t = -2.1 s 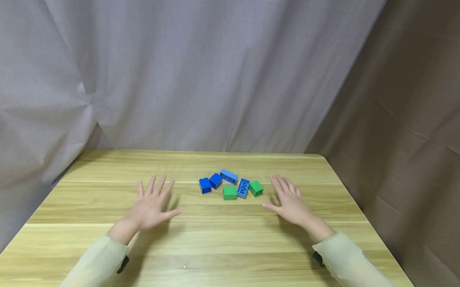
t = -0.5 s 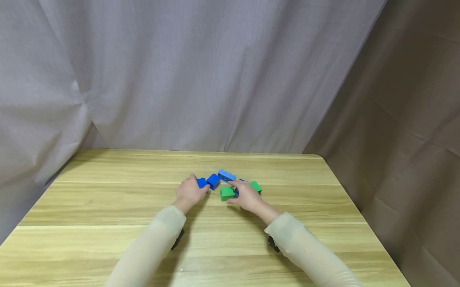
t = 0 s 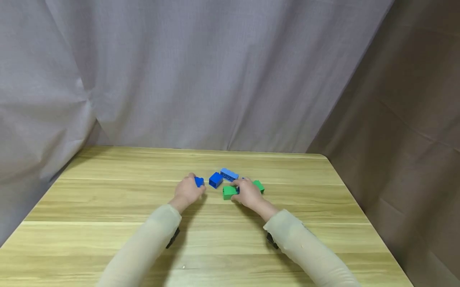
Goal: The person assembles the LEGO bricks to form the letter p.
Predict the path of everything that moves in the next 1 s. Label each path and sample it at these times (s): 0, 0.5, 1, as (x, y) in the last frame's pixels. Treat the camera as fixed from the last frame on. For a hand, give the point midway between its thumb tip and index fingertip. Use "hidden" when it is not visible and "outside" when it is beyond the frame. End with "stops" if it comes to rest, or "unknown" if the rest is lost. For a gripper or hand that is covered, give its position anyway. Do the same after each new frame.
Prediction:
left hand: (208, 181) (205, 185) (208, 191)

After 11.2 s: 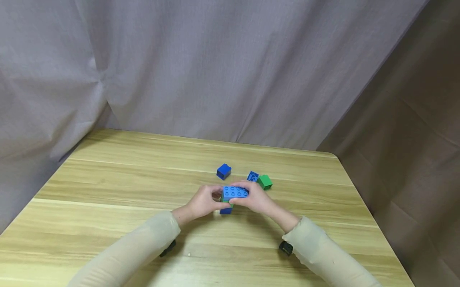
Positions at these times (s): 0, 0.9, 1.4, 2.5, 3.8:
right hand: (236, 193) (231, 191) (237, 193) (241, 196) (273, 178)

